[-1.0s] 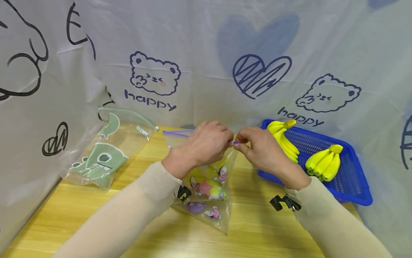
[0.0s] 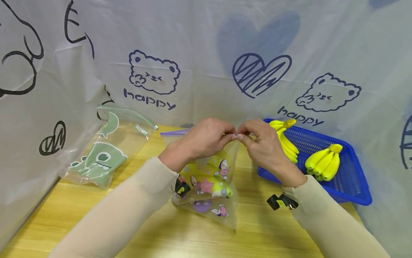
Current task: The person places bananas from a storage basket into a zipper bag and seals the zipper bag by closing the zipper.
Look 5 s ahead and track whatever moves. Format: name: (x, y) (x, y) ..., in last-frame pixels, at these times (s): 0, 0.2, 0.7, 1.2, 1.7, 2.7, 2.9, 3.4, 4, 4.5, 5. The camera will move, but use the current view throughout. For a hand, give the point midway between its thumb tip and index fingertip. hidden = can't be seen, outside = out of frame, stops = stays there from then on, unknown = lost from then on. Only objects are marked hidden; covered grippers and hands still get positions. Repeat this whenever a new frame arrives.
zipper bag with pink and purple cartoon print, filled with bananas: (207, 181) (213, 173) (216, 180) (218, 183) (221, 181) (220, 180) (220, 181) (220, 181) (220, 180) stops
left hand: (231, 138) (223, 139) (228, 142) (233, 145) (224, 141) (216, 143) (215, 144) (211, 144) (201, 143) (185, 141) (183, 140)
right hand: (237, 134) (243, 135) (236, 142) (241, 147) (246, 146) (250, 148) (250, 147) (252, 148) (252, 148) (254, 150) (251, 147)

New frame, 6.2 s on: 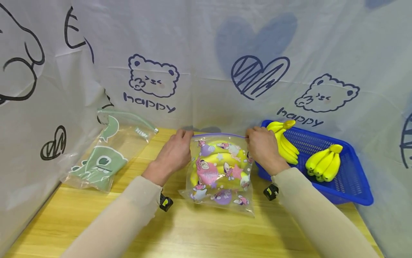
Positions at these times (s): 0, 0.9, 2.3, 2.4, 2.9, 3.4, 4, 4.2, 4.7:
zipper bag with pink and purple cartoon print, filled with bananas: (220, 172) (220, 160) (222, 149) (223, 148) (224, 143) (226, 146) stops
zipper bag with green dinosaur print: (109, 152) (109, 152) (109, 152) (109, 152) (109, 152) (109, 152) (109, 152) (109, 146) (121, 151)
left hand: (188, 140) (210, 160) (214, 157) (214, 154) (215, 150) (193, 151) (140, 147) (138, 150) (147, 160)
right hand: (245, 138) (220, 158) (221, 153) (222, 150) (225, 148) (212, 152) (192, 159) stops

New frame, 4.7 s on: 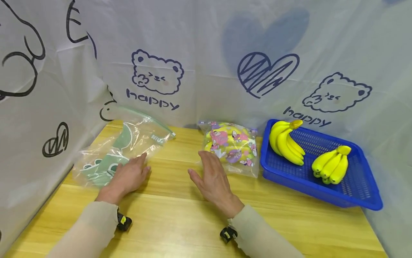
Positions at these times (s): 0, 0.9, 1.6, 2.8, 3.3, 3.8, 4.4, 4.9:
zipper bag with green dinosaur print: (124, 150) (146, 179) (145, 179) (153, 176) (200, 160) (204, 176) (202, 169) (205, 168)
left hand: (150, 158) (150, 184) (184, 165) (172, 145) (168, 144) (180, 143) (198, 148) (201, 148)
right hand: (194, 160) (197, 170) (200, 174) (202, 168) (237, 139) (245, 137) (245, 143) (244, 142)

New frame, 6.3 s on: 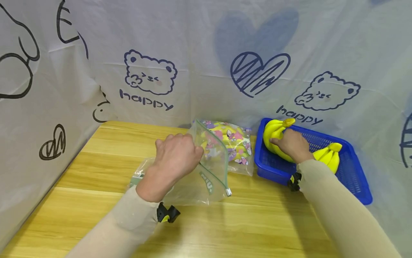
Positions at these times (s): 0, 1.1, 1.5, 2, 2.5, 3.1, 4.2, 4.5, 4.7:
zipper bag with green dinosaur print: (185, 174) (181, 176) (179, 177) (177, 176) (176, 177) (182, 178) (174, 166) stops
bunch of yellow bananas: (278, 140) (289, 162) (289, 162) (288, 152) (265, 150) (242, 166) (235, 170) (236, 176) (228, 168)
left hand: (194, 150) (193, 152) (192, 153) (187, 149) (186, 147) (191, 147) (209, 150) (210, 154) (211, 160)
right hand: (273, 140) (278, 157) (280, 157) (281, 143) (259, 141) (231, 150) (220, 152) (220, 159) (219, 146)

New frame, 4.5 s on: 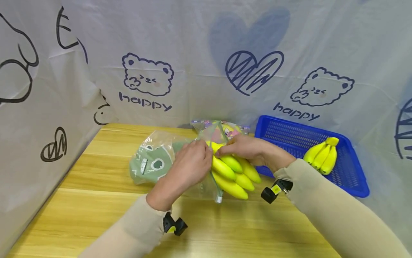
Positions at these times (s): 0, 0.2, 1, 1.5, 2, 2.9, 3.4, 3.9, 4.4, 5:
zipper bag with green dinosaur print: (173, 162) (175, 164) (172, 169) (176, 169) (180, 175) (180, 167) (192, 163) (197, 166) (199, 167) (206, 163)
bunch of yellow bananas: (232, 171) (224, 163) (218, 163) (211, 177) (203, 183) (189, 179) (199, 179) (202, 180) (200, 181) (209, 181)
left hand: (207, 151) (208, 157) (207, 154) (201, 150) (199, 154) (189, 144) (170, 148) (184, 146) (181, 153) (202, 144)
right hand: (217, 156) (216, 144) (210, 147) (200, 152) (197, 159) (218, 174) (227, 144) (221, 143) (222, 156) (226, 147)

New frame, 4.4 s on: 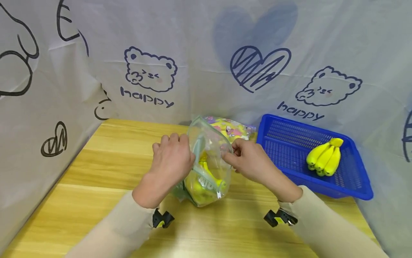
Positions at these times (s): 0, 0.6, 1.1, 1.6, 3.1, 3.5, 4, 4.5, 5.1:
zipper bag with green dinosaur print: (202, 166) (209, 162) (211, 158) (215, 160) (218, 163) stops
bunch of yellow bananas: (203, 181) (212, 181) (210, 183) (219, 183) stops
bunch of yellow bananas: (325, 158) (325, 158) (325, 158) (325, 158) (323, 157) (324, 155) (314, 153) (295, 156) (290, 156)
left hand: (184, 151) (206, 142) (194, 141) (194, 140) (192, 146) stops
right hand: (226, 155) (231, 146) (242, 138) unknown

